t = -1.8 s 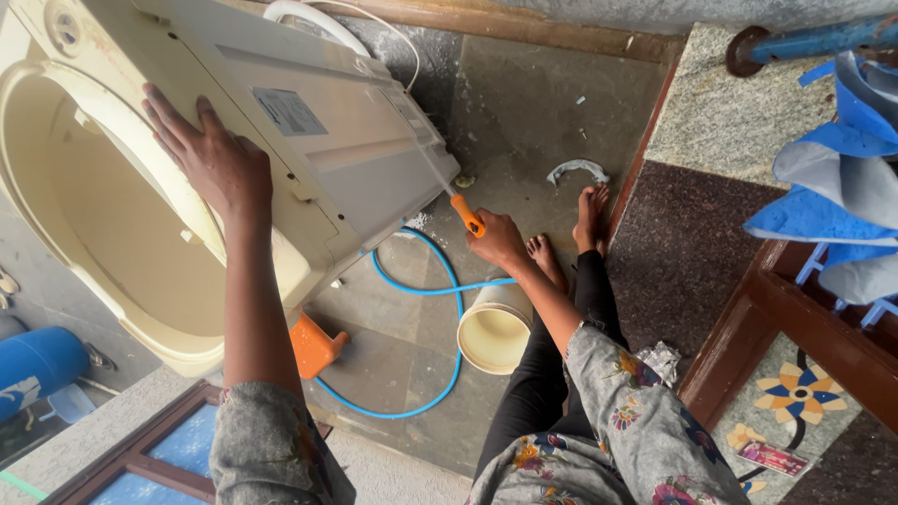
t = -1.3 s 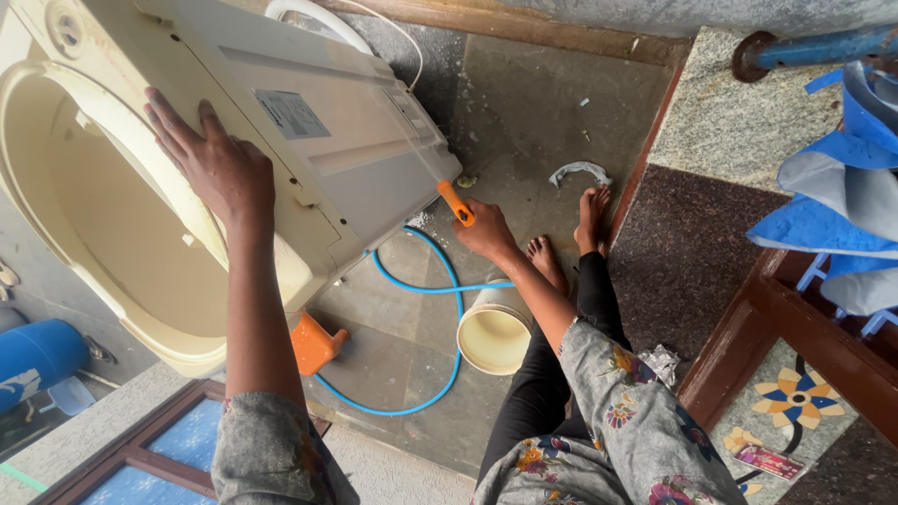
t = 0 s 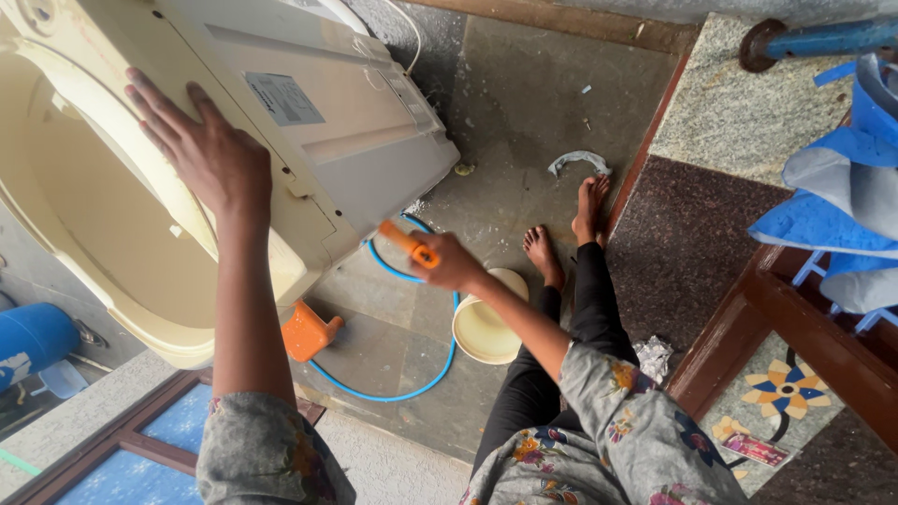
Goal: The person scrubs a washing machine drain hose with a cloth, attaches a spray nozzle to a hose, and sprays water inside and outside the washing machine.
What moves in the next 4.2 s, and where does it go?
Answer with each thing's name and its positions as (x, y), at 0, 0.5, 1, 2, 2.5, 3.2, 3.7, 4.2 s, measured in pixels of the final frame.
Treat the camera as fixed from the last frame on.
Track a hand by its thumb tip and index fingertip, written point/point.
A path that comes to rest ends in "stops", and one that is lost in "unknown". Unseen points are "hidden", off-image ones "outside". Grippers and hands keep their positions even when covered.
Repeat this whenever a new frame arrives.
cream washing machine: (203, 154) (211, 167) (211, 168) (214, 170) (232, 197) (337, 234) stops
orange spray nozzle: (410, 245) (363, 268) (360, 224) (504, 203) (435, 250) (453, 357) (388, 403) (290, 381)
blue water hose: (452, 344) (436, 374) (446, 316) (459, 295) (445, 335) outside outside outside
left hand: (215, 145)/(194, 98) (233, 151)/(208, 108) (230, 157)/(208, 102) (226, 157)/(161, 95) (264, 185)/(236, 135) (457, 424)/(457, 383) (397, 456)/(405, 421) (276, 427)/(314, 404)
right hand: (413, 261)/(417, 254) (358, 289)/(361, 280) (361, 246)/(367, 239) (506, 217)/(508, 213) (437, 271)/(441, 263) (433, 365)/(438, 362) (383, 420)/(393, 392) (356, 375)/(340, 349)

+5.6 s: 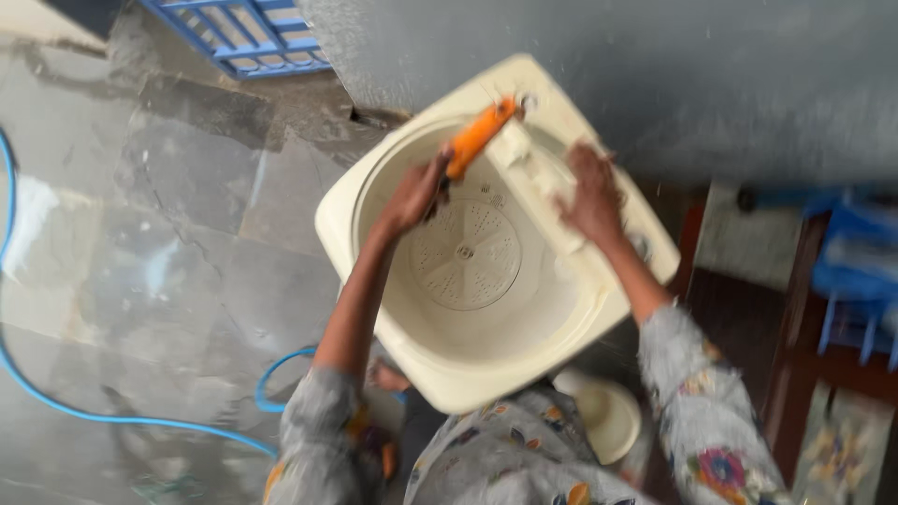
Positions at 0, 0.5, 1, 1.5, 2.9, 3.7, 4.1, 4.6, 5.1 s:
cream washing machine: (494, 236) (502, 188) (510, 189) (505, 205) (471, 156) (465, 149) (457, 153) (438, 172) (414, 155)
orange spray nozzle: (477, 137) (406, 41) outside outside outside (326, 1) outside outside (255, 3)
blue water hose: (267, 393) (298, 292) (224, 186) (194, 118) (178, 36) (196, 73) (168, 60) (145, 55) (119, 37)
left hand: (445, 149)/(453, 186) (366, 40)/(392, 99) outside/(303, 59) outside/(293, 36) outside outside/(298, 35) outside/(269, 23) outside/(250, 27) outside/(220, 27)
right hand: (551, 190)/(584, 142) (559, 140)/(600, 106) (558, 128)/(597, 90) (547, 142)/(596, 107) (331, 123)/(360, 147) (336, 118)/(367, 147) (339, 120)/(370, 145) (341, 129)/(370, 154) (335, 140)/(360, 148)

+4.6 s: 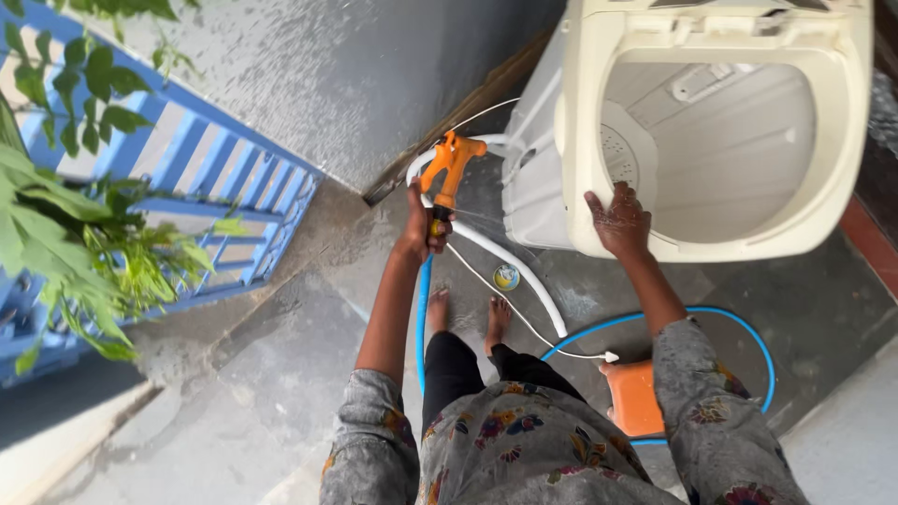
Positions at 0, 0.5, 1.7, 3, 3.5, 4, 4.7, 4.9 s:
cream washing machine: (695, 133) (666, 144) (648, 185) stops
orange spray nozzle: (449, 168) (445, 197) (406, 196) (377, 163) (517, 289) (659, 390) (675, 395) (703, 401)
blue water hose: (421, 330) (388, 344) (366, 355) (343, 341) (374, 356) (510, 362) (531, 441) (541, 430)
left hand: (410, 178)/(446, 219) (403, 201)/(432, 246) (374, 211)/(405, 246) (358, 203)/(372, 199) (479, 315)/(481, 306) (501, 359)/(501, 342) (405, 487)/(398, 486) (414, 466)/(407, 465)
right hand: (586, 197)/(618, 186) (588, 209)/(621, 189) (521, 330)/(532, 306) (534, 356)/(552, 318) (488, 304)/(495, 288) (633, 371)/(640, 362) (665, 401)/(652, 398) (694, 400)/(679, 398)

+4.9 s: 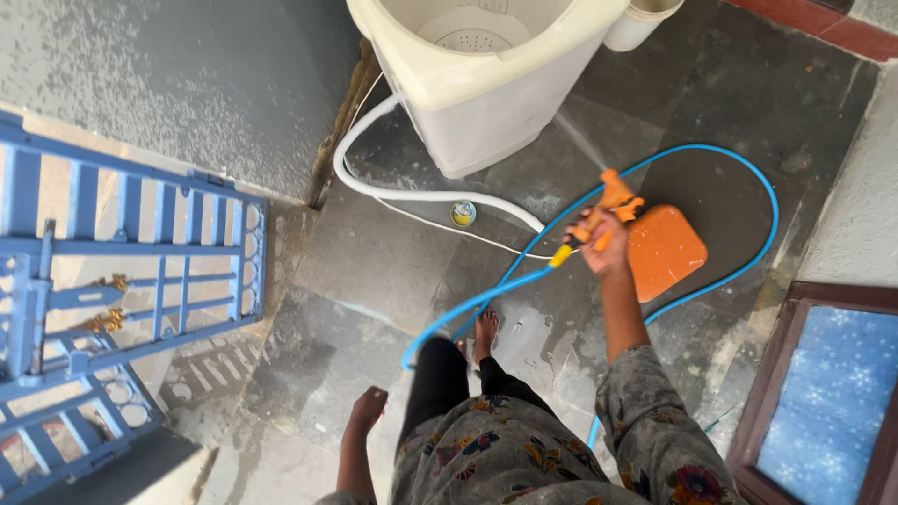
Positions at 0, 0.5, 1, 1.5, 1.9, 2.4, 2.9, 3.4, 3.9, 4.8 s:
orange spray nozzle: (609, 208) (557, 229) (639, 255) (542, 292) (670, 276) (655, 164) (658, 106) outside outside outside
blue water hose: (477, 300) (458, 347) (494, 333) (473, 385) (562, 387) (580, 345) (549, 288) (542, 206) (534, 123) outside
left hand: (389, 386)/(388, 390) (396, 344)/(395, 344) (370, 376)/(372, 383) (439, 407)/(439, 410) (494, 374)/(491, 371) (504, 362)/(503, 358) (443, 400)/(445, 402) (391, 317)/(397, 319) (407, 241)/(417, 239) outside
right hand: (599, 210)/(588, 216) (565, 234)/(542, 240) (641, 239)/(618, 245) (541, 285)/(531, 291) (665, 261)/(656, 273) (642, 174)/(632, 189) (644, 111)/(633, 125) outside outside outside

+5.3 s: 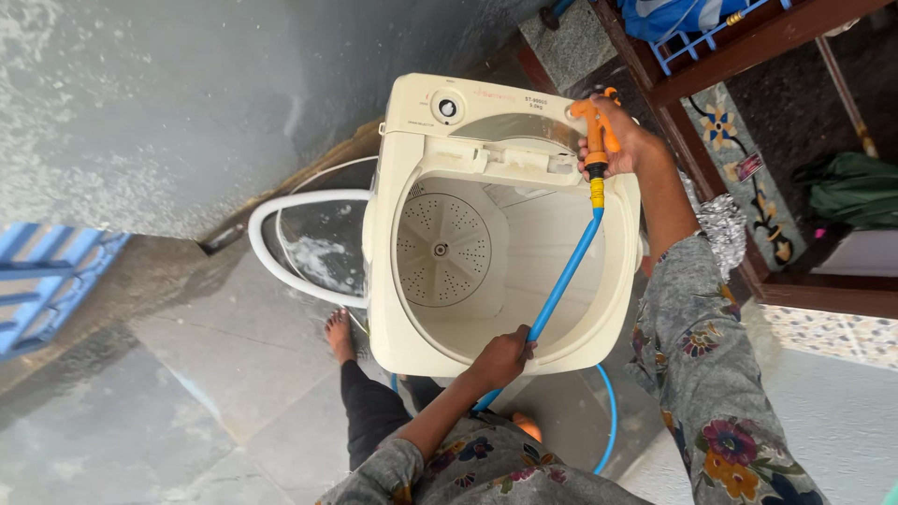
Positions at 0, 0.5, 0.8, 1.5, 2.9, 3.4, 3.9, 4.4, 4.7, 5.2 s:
orange spray nozzle: (596, 129) (596, 132) (595, 129) (590, 134) (582, 107) (580, 100) (602, 107) (594, 91) (605, 92) (595, 97)
blue water hose: (564, 278) (575, 279) (572, 275) (540, 310) (550, 263) (545, 257) (568, 269) (565, 271) (567, 277) (553, 279)
left hand: (534, 344)/(528, 343) (542, 346)/(535, 344) (539, 343)/(532, 339) (487, 232)/(502, 234) (485, 172)/(498, 168) (500, 178)/(503, 175) (500, 189)/(503, 191) (470, 246)/(474, 246) (457, 260)/(463, 253) (456, 270)/(463, 258)
right hand: (595, 93)/(584, 143) (587, 102)/(584, 146) (585, 99)/(582, 141) (582, 106)/(580, 146) (568, 89)/(571, 125) (567, 83)/(566, 114) (590, 85)/(592, 126) (580, 66)/(584, 109) (592, 66)/(594, 110) (586, 70)/(589, 111)

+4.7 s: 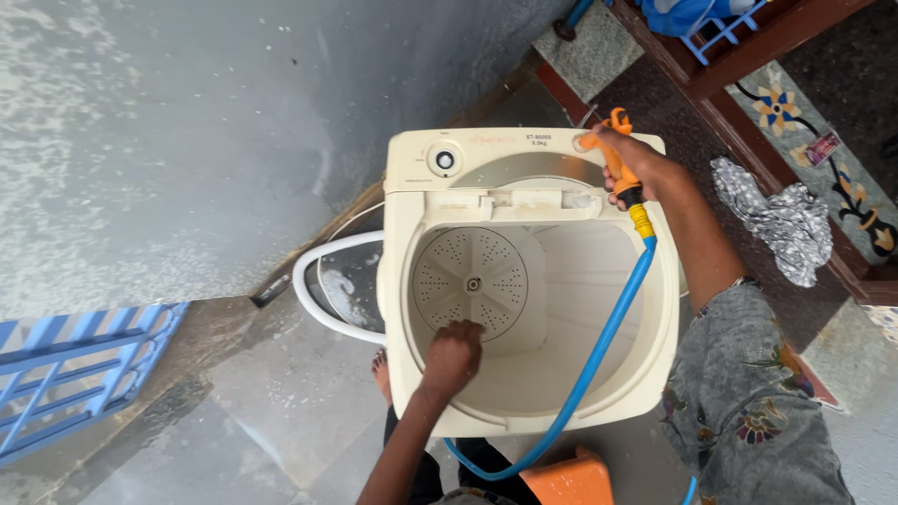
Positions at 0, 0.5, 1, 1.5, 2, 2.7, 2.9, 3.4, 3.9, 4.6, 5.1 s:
orange spray nozzle: (612, 150) (602, 156) (607, 156) (605, 162) (608, 163) (654, 238) (640, 297) (639, 338) (661, 368) (572, 315) (553, 293)
blue water hose: (596, 358) (581, 361) (582, 363) (577, 367) (578, 367) (600, 420) (582, 464) (566, 487) (552, 492) (512, 442) (501, 430)
left hand: (477, 340)/(483, 331) (478, 350)/(484, 336) (479, 351)/(484, 337) (478, 354)/(484, 342) (480, 357)/(485, 346) (476, 358)/(482, 348) (475, 358)/(482, 349) (474, 364)/(481, 357) (471, 368)/(479, 357) (492, 345)/(489, 333) (435, 286)/(428, 277)
right hand: (593, 127)/(602, 169) (586, 130)/(597, 171) (592, 137)/(599, 174) (588, 144)/(597, 177) (590, 149)/(600, 178) (652, 219)/(644, 255) (645, 283)/(634, 318) (655, 336)/(628, 365) (689, 375)/(633, 381) (574, 318)/(563, 306) (563, 287)/(543, 283)

